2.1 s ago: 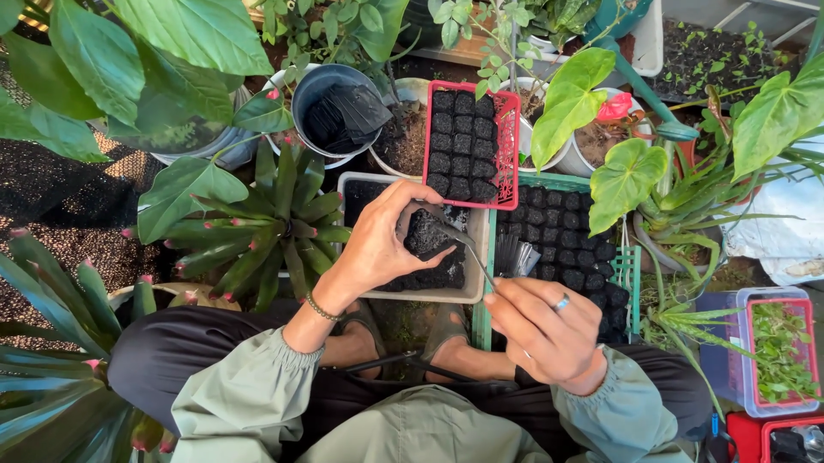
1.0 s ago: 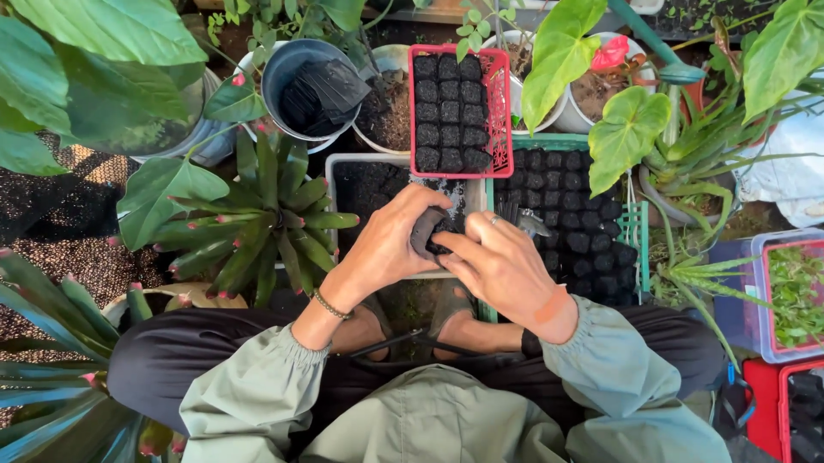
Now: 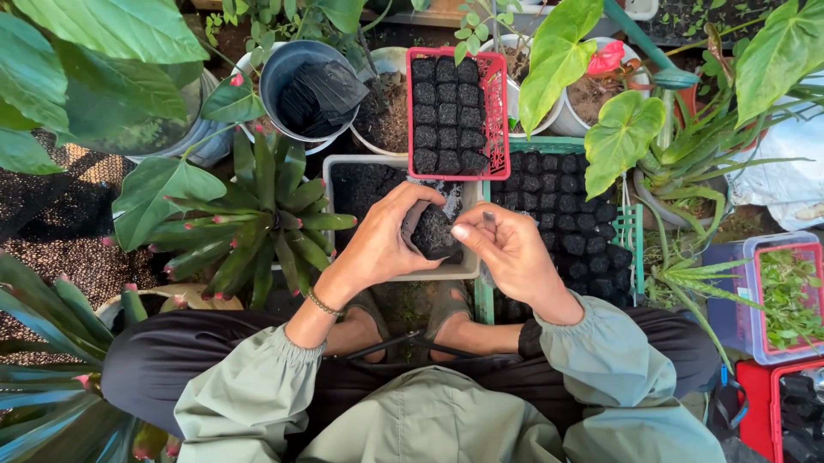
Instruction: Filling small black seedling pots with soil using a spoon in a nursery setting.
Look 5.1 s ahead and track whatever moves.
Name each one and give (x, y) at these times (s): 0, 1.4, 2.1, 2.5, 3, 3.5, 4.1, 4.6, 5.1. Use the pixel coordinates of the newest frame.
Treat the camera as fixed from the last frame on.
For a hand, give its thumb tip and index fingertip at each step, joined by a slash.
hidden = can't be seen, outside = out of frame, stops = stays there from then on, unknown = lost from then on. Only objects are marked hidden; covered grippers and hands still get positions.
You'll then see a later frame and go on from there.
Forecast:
small black seedling pot: (431, 231) (351, 202) (398, 226) (398, 223) (395, 221) (392, 221) (394, 221) (391, 216) (365, 200)
metal spoon: (491, 228) (448, 191) (426, 246) (423, 254) (421, 257) (422, 253) (423, 249) (450, 234) (441, 203)
left hand: (442, 257)/(446, 199) (379, 223)/(363, 164) (417, 246)/(409, 193) (418, 246)/(406, 193) (415, 244)/(404, 190) (415, 244)/(401, 191) (418, 243)/(405, 186) (419, 233)/(395, 185) (395, 213)/(378, 158)
right hand: (457, 229)/(447, 229) (458, 180)/(431, 168) (449, 288)/(438, 273) (446, 302)/(433, 283) (450, 297)/(438, 279) (446, 293)/(433, 276) (450, 287)/(437, 270) (469, 297)/(467, 288) (452, 192)/(447, 194)

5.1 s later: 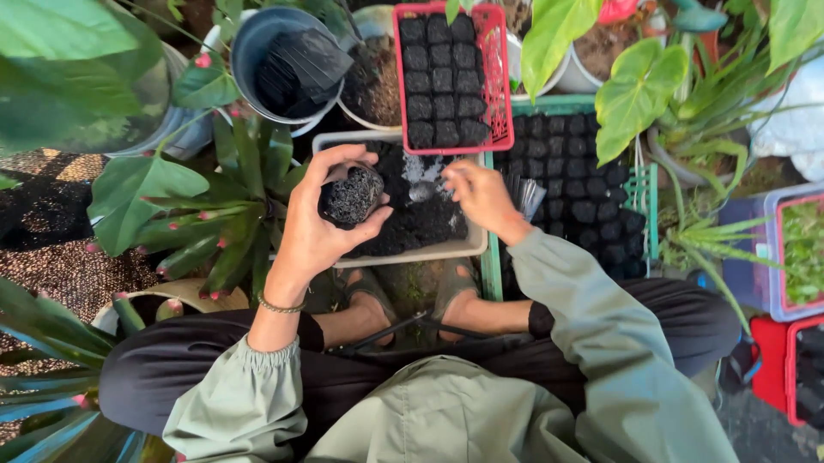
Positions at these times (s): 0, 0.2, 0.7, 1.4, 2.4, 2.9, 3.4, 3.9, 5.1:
small black seedling pot: (350, 197) (355, 193) (352, 184) (348, 190) (397, 205) (398, 211) (392, 211) stops
metal spoon: (439, 185) (443, 200) (439, 192) (432, 178) (508, 193) (440, 227) (439, 245) (445, 241) (439, 247)
left hand: (385, 208)/(361, 149) (393, 207)/(370, 153) (390, 197)/(361, 148) (385, 213)/(356, 155) (415, 235)/(399, 177) (423, 242)/(408, 180) (419, 238)/(399, 176) (421, 241)/(404, 178) (425, 235)/(397, 180)
right hand: (450, 172)/(445, 175) (447, 186)/(443, 192) (447, 193)/(439, 198) (448, 162)/(435, 170) (577, 171)/(543, 181) (470, 253)/(453, 245) (473, 288)/(459, 276) (477, 289)/(466, 272) (466, 293)/(453, 277)

